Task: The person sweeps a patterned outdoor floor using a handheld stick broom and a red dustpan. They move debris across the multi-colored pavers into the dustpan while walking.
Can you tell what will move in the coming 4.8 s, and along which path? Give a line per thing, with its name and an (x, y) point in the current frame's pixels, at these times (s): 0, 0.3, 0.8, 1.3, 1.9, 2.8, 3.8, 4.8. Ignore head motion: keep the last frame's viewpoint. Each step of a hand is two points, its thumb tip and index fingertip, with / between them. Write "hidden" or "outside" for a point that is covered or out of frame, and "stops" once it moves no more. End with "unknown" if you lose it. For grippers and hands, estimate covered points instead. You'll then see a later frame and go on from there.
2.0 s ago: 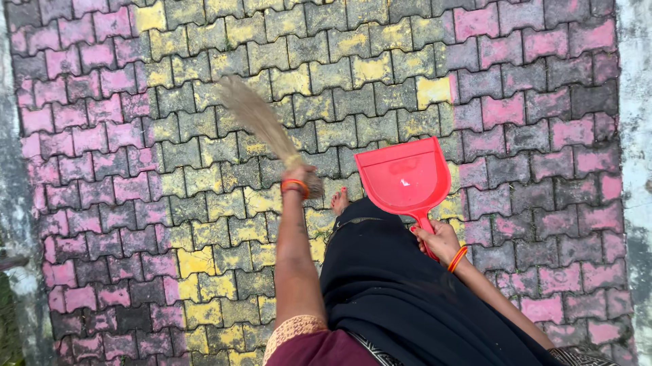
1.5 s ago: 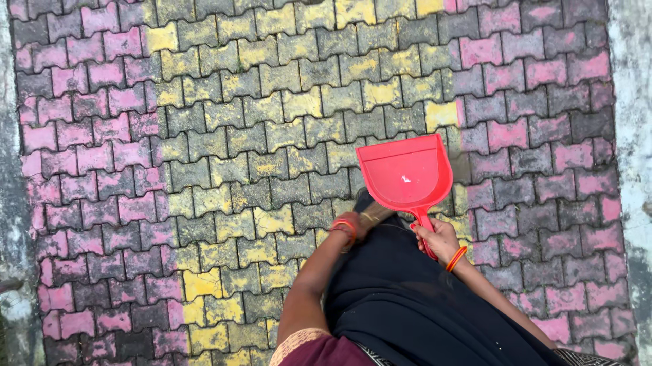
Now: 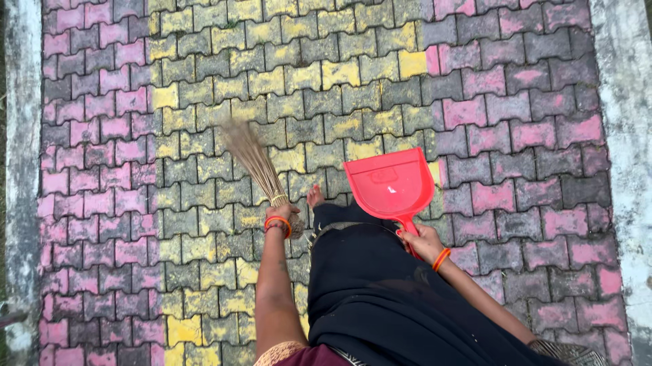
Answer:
brown stick broom: (261, 171) (338, 169) (307, 120) (320, 125) (264, 69) (346, 49) (330, 11) (320, 1)
red plastic dustpan: (391, 189) (405, 179) (375, 161) (363, 146) (346, 116) (381, 60) (362, 29) (338, 10)
left hand: (299, 208)/(291, 209) (341, 217)/(337, 207) (300, 193)/(290, 188) (313, 184)/(313, 178) (278, 136)/(267, 136) (308, 125)/(300, 122) (306, 72)/(294, 73) (288, 60)/(281, 56)
right hand: (400, 231)/(401, 236) (407, 219)/(409, 224) (385, 204)/(385, 207) (367, 185)/(368, 189) (352, 154)/(353, 159) (393, 95)/(395, 101) (372, 64)/(373, 70) (345, 40)/(348, 47)

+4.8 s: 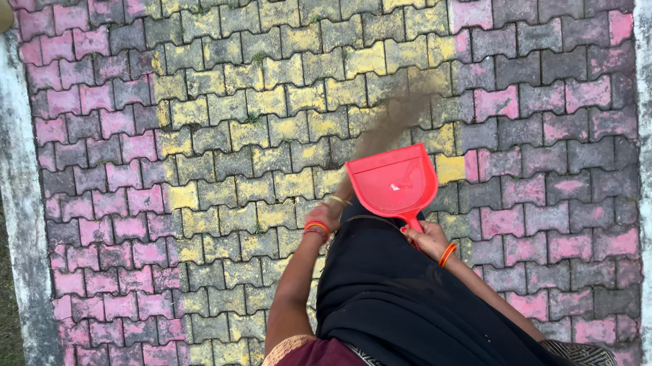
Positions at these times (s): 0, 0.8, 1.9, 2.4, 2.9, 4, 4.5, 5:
brown stick broom: (367, 153) (412, 175) (405, 139) (293, 44) (366, 110) (389, 58) outside (398, 1)
red plastic dustpan: (394, 187) (434, 137) (439, 103) (418, 85) (395, 72) (427, 3) outside outside
left hand: (334, 222)/(323, 209) (401, 202)/(390, 193) (394, 166)/(382, 156) (321, 118)/(305, 115) (361, 132)/(350, 121) (384, 81)/(378, 83) (351, 32)/(327, 29) (392, 38)/(390, 38)
right hand: (404, 228)/(407, 234) (449, 177)/(450, 182) (455, 143)/(454, 149) (431, 125)/(429, 128) (407, 113)/(407, 116) (440, 42)/(443, 48) (453, 23)/(455, 31) (459, 15)/(461, 22)

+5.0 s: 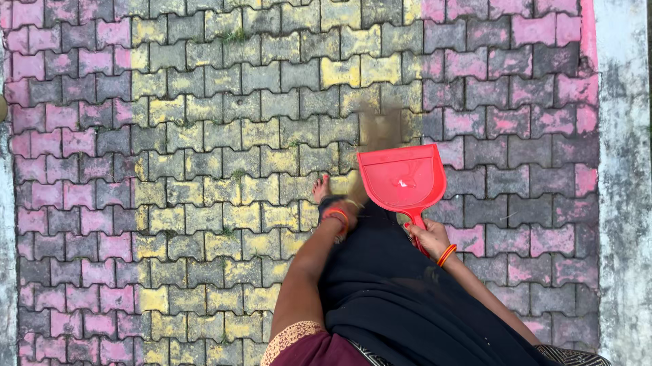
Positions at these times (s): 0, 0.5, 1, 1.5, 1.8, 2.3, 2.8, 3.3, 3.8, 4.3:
brown stick broom: (360, 183) (278, 107) (326, 134) (302, 79) (243, 65) (364, 112) (259, 26) (350, 79) outside (343, 76)
red plastic dustpan: (402, 184) (380, 161) (362, 141) (349, 125) (362, 102) (377, 66) (388, 49) (370, 33) (382, 47) (360, 29)
left hand: (350, 221)/(350, 215) (283, 186)/(266, 171) (321, 178)/(316, 175) (288, 161)/(277, 154) (281, 117)/(269, 116) (349, 142)/(341, 130) (287, 88)/(272, 88) (333, 107)/(329, 99) (276, 56)/(261, 56) (321, 97)/(319, 90)
right hand: (409, 225)/(411, 230) (386, 203)/(386, 206) (367, 183)/(365, 186) (355, 164)/(356, 168) (370, 141)/(373, 147) (392, 104)/(394, 109) (396, 82)/(396, 86) (377, 68)/(379, 75) (383, 83)/(383, 90) (362, 69)/(361, 73)

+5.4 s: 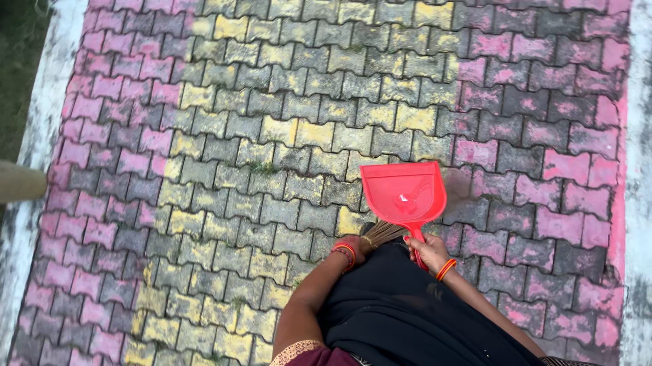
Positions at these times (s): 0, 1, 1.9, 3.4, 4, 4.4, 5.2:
brown stick broom: (387, 231) (377, 205) (337, 130) (356, 112) (359, 79) (387, 122) (399, 105)
red plastic dustpan: (403, 197) (407, 180) (378, 145) (395, 82) (426, 90) (420, 81) (439, 79)
left hand: (364, 257)/(358, 248) (357, 226)/(364, 210) (333, 173)/(316, 174) (327, 154)/(323, 152) (355, 133)/(352, 132) (350, 150)/(344, 144) (377, 129)/(372, 126)
right hand: (408, 238)/(408, 243) (408, 216)/(409, 223) (382, 178)/(382, 183) (402, 117)/(403, 122) (427, 124)/(428, 129) (426, 115)/(426, 121) (437, 114)/(439, 120)

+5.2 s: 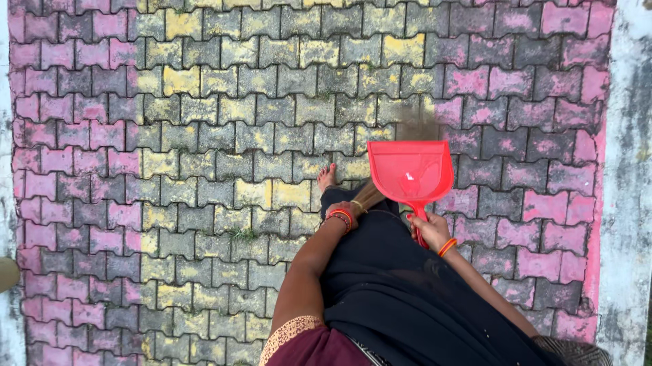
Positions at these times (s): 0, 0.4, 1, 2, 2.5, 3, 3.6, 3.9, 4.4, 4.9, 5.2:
brown stick broom: (372, 192) (313, 117) (336, 138) (346, 106) (353, 68) (355, 53) (308, 18) (273, 1) (355, 52) outside (327, 12)
red plastic dustpan: (410, 176) (388, 154) (375, 129) (391, 82) (407, 70) (425, 63) (400, 33) (400, 24) (372, 2) outside (367, 0)
left hand: (351, 224)/(346, 216) (289, 190)/(279, 183) (316, 183)/(316, 178) (337, 150)/(328, 145) (326, 131)/(314, 126) (355, 106)/(356, 94) (296, 85)/(286, 84) (302, 61)/(289, 63) (318, 77)/(315, 75) (267, 29)/(259, 33) (310, 66)/(305, 66)
right hand: (411, 217)/(413, 222) (391, 195)/(391, 198) (376, 170)/(375, 175) (393, 125)/(395, 131) (413, 111)/(415, 118) (428, 101)/(427, 108) (403, 72)/(404, 80) (399, 61)/(399, 69) (374, 41)/(376, 48) (376, 37)/(376, 44) (369, 37)/(371, 46)

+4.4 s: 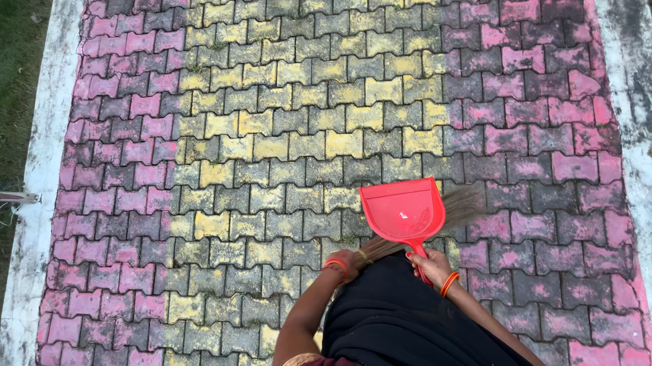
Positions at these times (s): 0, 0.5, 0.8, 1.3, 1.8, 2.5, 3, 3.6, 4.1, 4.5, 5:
brown stick broom: (387, 245) (287, 166) (357, 203) (334, 190) (357, 174) (307, 138) (376, 157) (282, 80) (356, 138) (326, 74) (378, 89)
red plastic dustpan: (403, 215) (407, 211) (399, 211) (380, 194) (412, 180) (419, 153) (405, 119) (391, 111) (380, 97) (386, 68) (415, 55)
left hand: (353, 272)/(348, 265) (302, 225)/(294, 223) (344, 260)/(338, 253) (313, 252)/(304, 244) (365, 232)/(357, 231) (324, 200)/(310, 200) (351, 187)/(349, 183) (301, 133)/(287, 136) (342, 160)/(335, 153) (312, 134)/(300, 132) (378, 117)/(373, 118)
right hand: (410, 255)/(412, 260) (411, 250)/(411, 254) (403, 249)/(406, 255) (390, 232)/(392, 237) (423, 216)/(426, 223) (431, 189)/(434, 195) (411, 154)/(414, 160) (395, 143)/(396, 150) (386, 129)/(388, 136) (396, 100)/(398, 106) (424, 86)/(427, 92)

